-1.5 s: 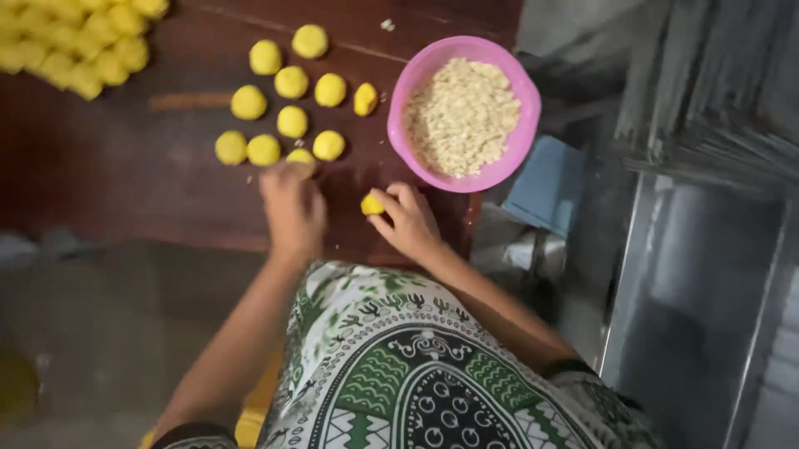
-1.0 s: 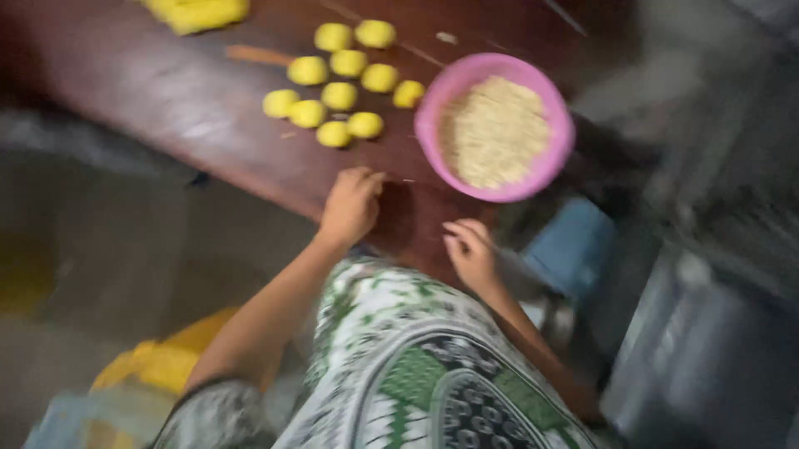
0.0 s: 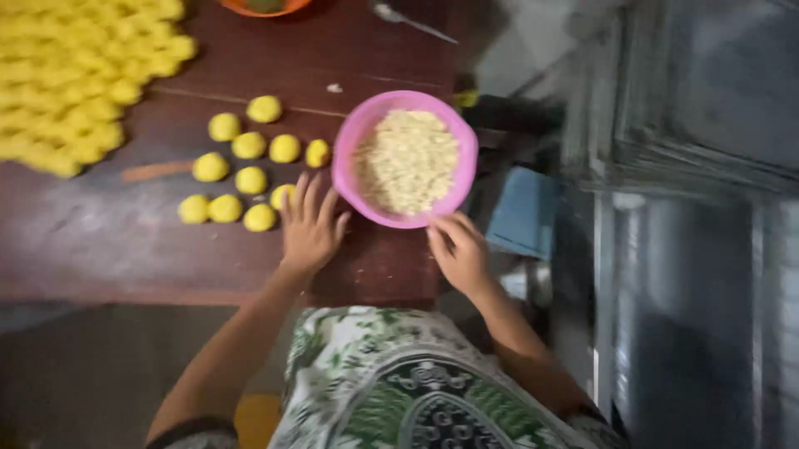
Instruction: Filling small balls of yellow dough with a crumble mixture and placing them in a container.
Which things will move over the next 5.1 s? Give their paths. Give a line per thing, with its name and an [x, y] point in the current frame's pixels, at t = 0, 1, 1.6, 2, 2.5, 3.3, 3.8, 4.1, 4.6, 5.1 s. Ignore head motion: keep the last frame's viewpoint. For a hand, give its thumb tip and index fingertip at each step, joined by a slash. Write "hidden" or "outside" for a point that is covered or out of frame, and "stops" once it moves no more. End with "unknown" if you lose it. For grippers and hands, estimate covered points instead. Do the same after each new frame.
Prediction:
yellow dough ball: hidden [346, 205] [377, 164] [390, 170] [387, 172] [374, 216] [345, 238] [343, 242] stops
left hand: [346, 216]/[334, 185] [334, 191]/[339, 182] [377, 163]/[378, 144] [388, 169]/[387, 148] [387, 179]/[384, 154] [370, 234]/[367, 201] [343, 263]/[327, 220] [340, 253]/[334, 243] [337, 251]/[335, 244] [344, 250]/[333, 235]
right hand: [433, 229]/[432, 216] [390, 153]/[388, 148] [403, 170]/[387, 145] [424, 161]/[425, 136] [403, 187]/[398, 163] [385, 225]/[379, 205] [353, 250]/[347, 226] [351, 245]/[348, 236] [349, 248]/[348, 241] [363, 252]/[356, 235]

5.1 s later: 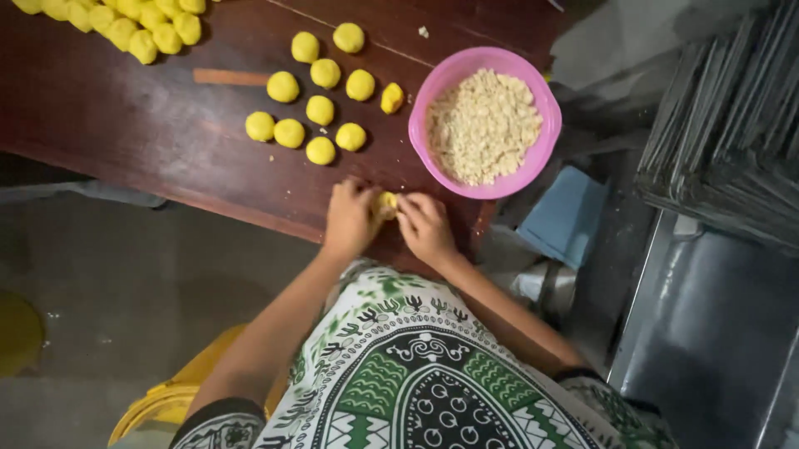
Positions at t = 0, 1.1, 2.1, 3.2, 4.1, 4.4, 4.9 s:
yellow dough ball: [386, 205] [268, 52] stops
yellow dough ball: hidden [214, 49] hidden [372, 181] [461, 114] [450, 119] [475, 121]
left hand: [384, 208]/[378, 189] [214, 63]/[203, 45] [383, 167]/[374, 133] [371, 181]/[366, 159] [463, 111]/[465, 96] [455, 119]/[457, 98] [473, 131]/[474, 111]
right hand: [401, 215]/[399, 196] [398, 196]/[392, 185] [471, 242]/[474, 226] [447, 110]/[448, 108] [480, 122]/[477, 98] [499, 119]/[500, 97] [505, 130]/[510, 111]

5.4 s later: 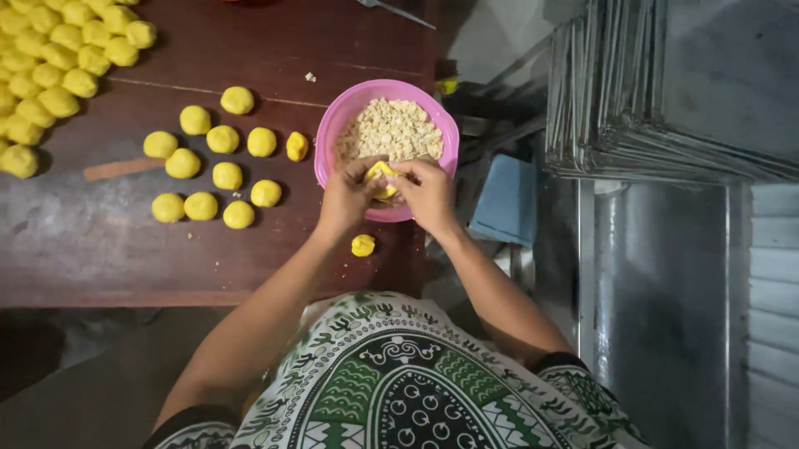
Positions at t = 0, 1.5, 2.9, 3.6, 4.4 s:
yellow dough ball: [382, 178] [304, 254] [286, 243] [239, 177] [187, 102]
yellow dough ball: [362, 246] [362, 246] [362, 246] [346, 256] [329, 267]
left hand: [383, 182]/[384, 158] [307, 254]/[305, 241] [296, 254]/[287, 248] [217, 139]/[203, 116] [304, 276]/[312, 247]
right hand: [390, 180]/[388, 167] [316, 252]/[309, 241] [321, 253]/[311, 245] [375, 259]/[369, 254] [350, 288]/[344, 259]

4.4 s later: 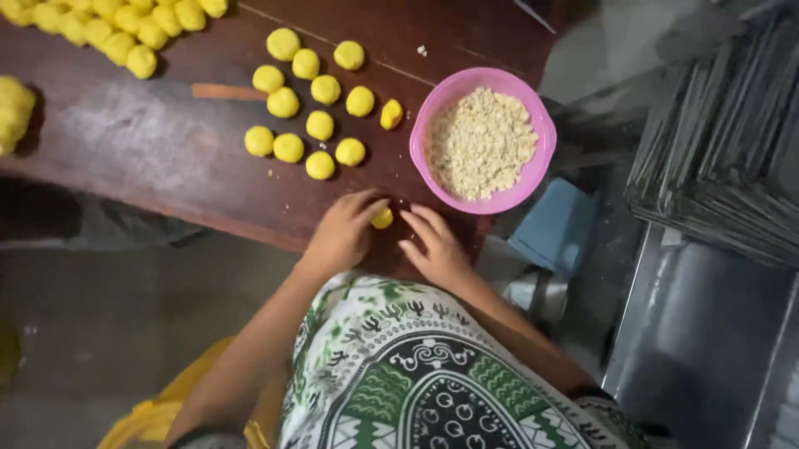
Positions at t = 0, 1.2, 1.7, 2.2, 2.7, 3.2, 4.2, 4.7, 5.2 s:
yellow dough ball: [381, 218] hidden [376, 184] [404, 161] [460, 138] [498, 125] [478, 142] [425, 186] [393, 193]
left hand: [360, 220]/[377, 192] [394, 146]/[395, 116] [367, 188]/[360, 176] [389, 159]/[390, 153] [437, 128]/[447, 127] [478, 126]/[479, 112] [458, 141]/[465, 129] [408, 193]/[412, 173] [381, 205]/[382, 187]
right hand: [402, 243]/[405, 212] [481, 162]/[468, 148] [462, 168]/[458, 160] [461, 169]/[450, 159] [488, 127]/[482, 113] [519, 143]/[517, 120] [478, 154]/[479, 139] [419, 201]/[421, 179] [397, 197]/[399, 189]

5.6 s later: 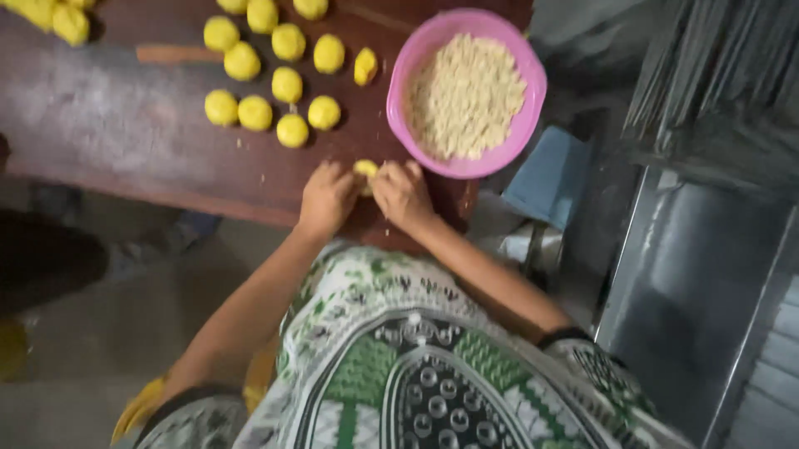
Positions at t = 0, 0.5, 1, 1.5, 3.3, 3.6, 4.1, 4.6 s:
yellow dough ball: [366, 173] [380, 201] [342, 108] outside stops
left hand: [359, 189]/[361, 179] [373, 198]/[379, 186] [366, 63]/[354, 10] outside [352, 115]/[335, 74] [340, 138]/[332, 113] [335, 168]/[334, 145] [351, 101]/[356, 91]
right hand: [372, 187]/[374, 185] [433, 204]/[429, 193] [439, 206]/[435, 197] [434, 206]/[431, 195] [479, 127]/[482, 119] [440, 123]/[442, 86] [438, 122]/[428, 103] [416, 113]/[415, 98]

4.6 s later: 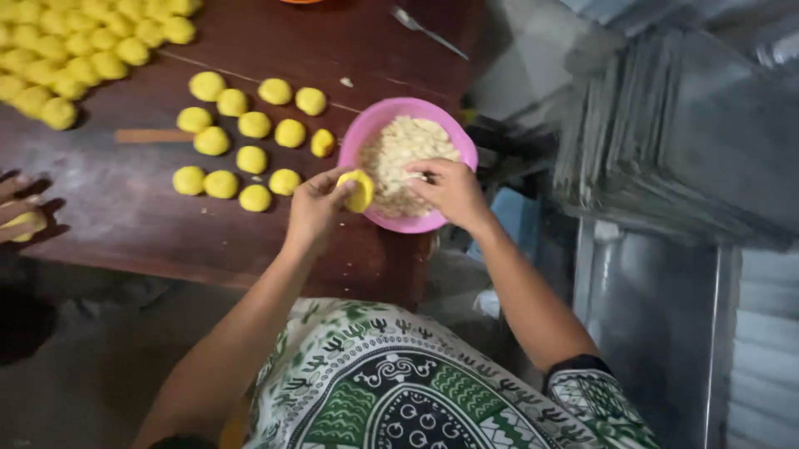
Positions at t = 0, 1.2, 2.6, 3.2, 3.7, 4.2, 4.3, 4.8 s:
yellow dough ball: [356, 191] [402, 172] [362, 193] [311, 237] [306, 239] [303, 234] [307, 234] [297, 251]
left hand: [353, 181]/[355, 171] [401, 173]/[405, 155] [356, 205]/[351, 179] [303, 255]/[300, 215] [300, 251]/[300, 238] [276, 238]/[260, 222] [257, 239]/[237, 221] [299, 257]/[288, 246]
right hand: [410, 182]/[406, 169] [409, 178]/[405, 162] [368, 203]/[362, 179] [325, 244]/[317, 223] [314, 244]/[308, 232] [303, 242]/[297, 212] [288, 256]/[283, 213] [326, 246]/[319, 220]

